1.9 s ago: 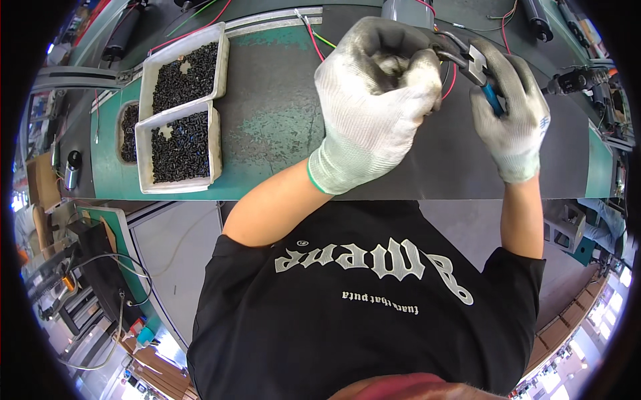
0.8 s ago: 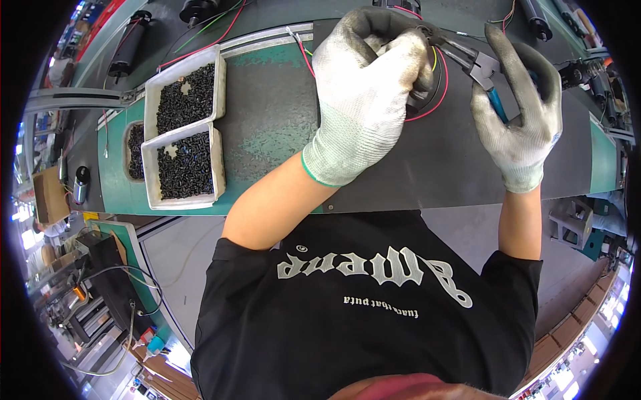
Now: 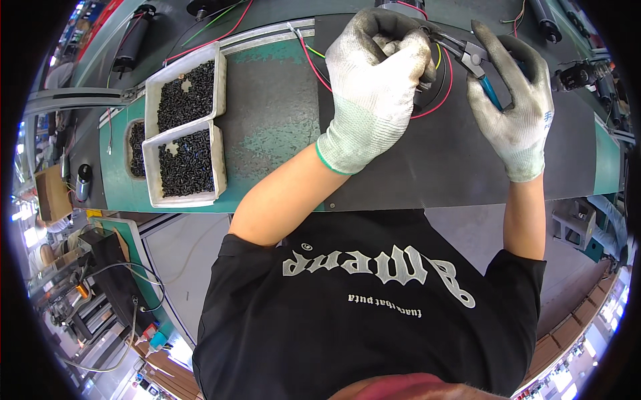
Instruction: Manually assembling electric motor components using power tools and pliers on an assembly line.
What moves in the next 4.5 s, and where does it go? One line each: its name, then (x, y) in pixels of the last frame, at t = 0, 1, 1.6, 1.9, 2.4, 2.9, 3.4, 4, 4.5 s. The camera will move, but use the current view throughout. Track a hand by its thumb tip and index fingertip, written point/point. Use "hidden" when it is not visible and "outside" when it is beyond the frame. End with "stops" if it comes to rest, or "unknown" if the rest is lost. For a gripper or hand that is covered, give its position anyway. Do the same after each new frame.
blue-handled circlip pliers: (475, 60) (460, 3) (524, 74) (541, 47) (503, 73) stops
grey electric motor with black fan and wires: (403, 10) (400, 56) (452, 87) (451, 120) (474, 72) outside outside stops
grey electric motor with black fan and wires: (206, 6) (206, 6) (206, 6) (206, 6) (206, 6) (206, 6) outside (264, 3) (345, 54)
left hand: (418, 35)/(417, 33) outside (474, 152)/(464, 23) (455, 183)/(472, 77) (486, 75)/outside (352, 189)/(356, 171) (305, 183)/(303, 175) (468, 79)/(452, 70) (188, 99)/(178, 94)
right hand: (477, 80)/(477, 29) (453, 7)/(448, 10) (560, 99)/(528, 31) (526, 45)/(516, 3) (422, 118)/(435, 75) outside outside/(236, 5) outside (371, 134)/(374, 136)

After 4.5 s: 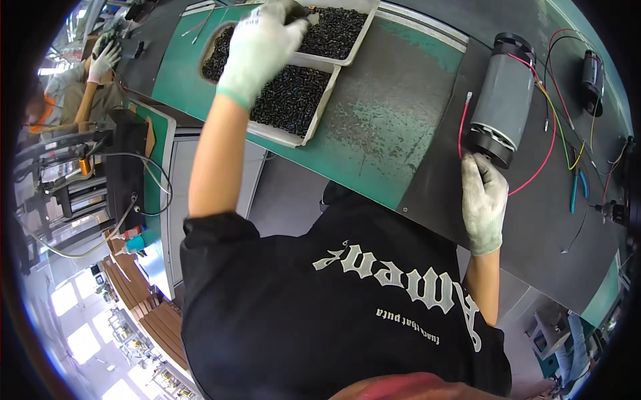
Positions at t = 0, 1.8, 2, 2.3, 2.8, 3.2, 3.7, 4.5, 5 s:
grey electric motor with black fan and wires: (502, 98) (493, 113) stops
grey and black pneumatic screwdriver: (615, 212) (601, 235) (592, 235) (563, 227) (551, 224) (561, 227) (552, 231) (546, 193) (545, 187)
left hand: (316, 33)/(304, 22) (509, 150)/(529, 153) (512, 163)/(526, 156) (491, 179)/(496, 181) (477, 184)/(485, 194) (473, 187)/(481, 188) (470, 191)/(480, 204) (469, 157)/(481, 171) (475, 160)/(478, 181)

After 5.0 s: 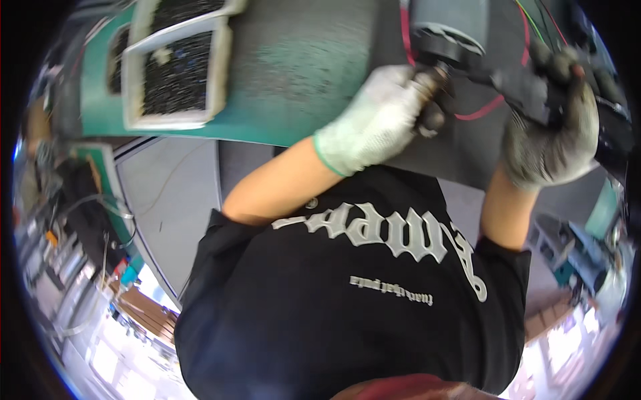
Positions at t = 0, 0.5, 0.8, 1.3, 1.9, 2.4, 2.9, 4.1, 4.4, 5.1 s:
blue-handled circlip pliers: (560, 84) (560, 84) (560, 84) (560, 84) (560, 84) hidden hidden hidden (593, 131) (587, 135)
grey and black pneumatic screwdriver: (531, 95) (579, 149) (572, 154) (559, 150) (582, 166) (551, 109) (539, 101) hidden hidden hidden
left hand: (433, 72)/(443, 97) (290, 49)/(278, 52) (165, 52)/(153, 53) (151, 62)/(143, 60) (438, 97)/(463, 105) (432, 70)/(449, 97) (446, 85)/(456, 103) (343, 96)/(326, 95) (115, 64)/(108, 64) (163, 17)/(182, 9)
right hand: (578, 97)/(564, 62) (606, 166)/(608, 143) (598, 158)/(598, 141) (594, 158)/(599, 132) unknown

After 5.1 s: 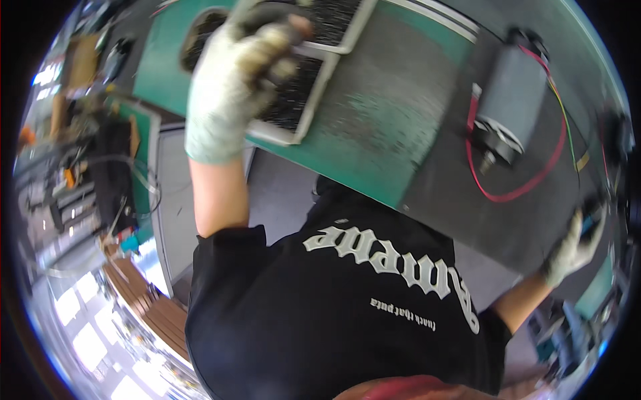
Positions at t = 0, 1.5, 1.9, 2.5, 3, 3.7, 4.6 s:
blue-handled circlip pliers: (591, 218) (559, 84) (613, 219) (608, 215) (580, 173) stops
grey electric motor with black fan and wires: (512, 97) (501, 83) (567, 132) (565, 226) (561, 193) hidden (591, 59)
grey electric motor with black fan and wires: hidden hidden outside outside outside outside (516, 51)
left hand: (282, 29)/(295, 28) (535, 37)/(499, 11) (586, 197)/(591, 85) (527, 279)/(578, 226) (550, 256)/(613, 155) (417, 187)/(422, 171) (260, 15)/(254, 10)
right hand: (578, 209)/(597, 200) (562, 95)/(554, 87) (588, 232)/(599, 194) unknown

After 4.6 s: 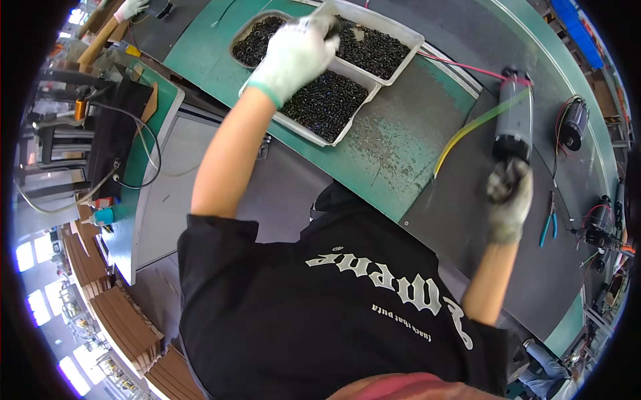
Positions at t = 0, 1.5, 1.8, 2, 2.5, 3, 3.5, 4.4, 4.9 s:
grey electric motor with black fan and wires: (515, 115) (523, 186) stops
grey and black pneumatic screwdriver: (599, 238) hidden (563, 277) (549, 278) (549, 255) (542, 242) (538, 234) (546, 269) (545, 267)
left hand: (338, 36)/(331, 29) (502, 190)/(505, 185) (510, 215)/(514, 222) (500, 229)/(498, 241) (489, 203)/(494, 214) (490, 213)/(496, 216) (494, 211)/(497, 216) (316, 72)/(314, 64) (296, 66)/(293, 57)

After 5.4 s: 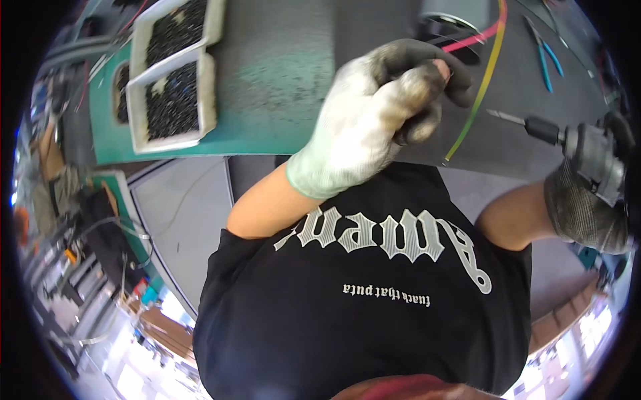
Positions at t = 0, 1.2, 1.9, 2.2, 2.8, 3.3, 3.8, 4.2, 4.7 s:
blue-handled circlip pliers: (543, 50) (543, 50) (543, 50) (543, 50) (543, 50) (543, 50) (543, 50) (543, 50) (558, 61)
grey and black pneumatic screwdriver: (595, 160) (550, 116) (538, 83) (533, 76) (614, 128) hidden hidden hidden hidden
left hand: (406, 64)/(422, 65) (453, 87)/(463, 112) (443, 59)/(459, 75) (446, 66)/(461, 80) (449, 88)/(440, 85) (125, 97)/(121, 98) (128, 88)/(125, 89) (121, 94)/(123, 94) (112, 95)/(112, 95)
right hand: (624, 167)/(621, 128) (614, 137)/(611, 106) (596, 102)/(587, 61) (584, 77)/(575, 43) unknown

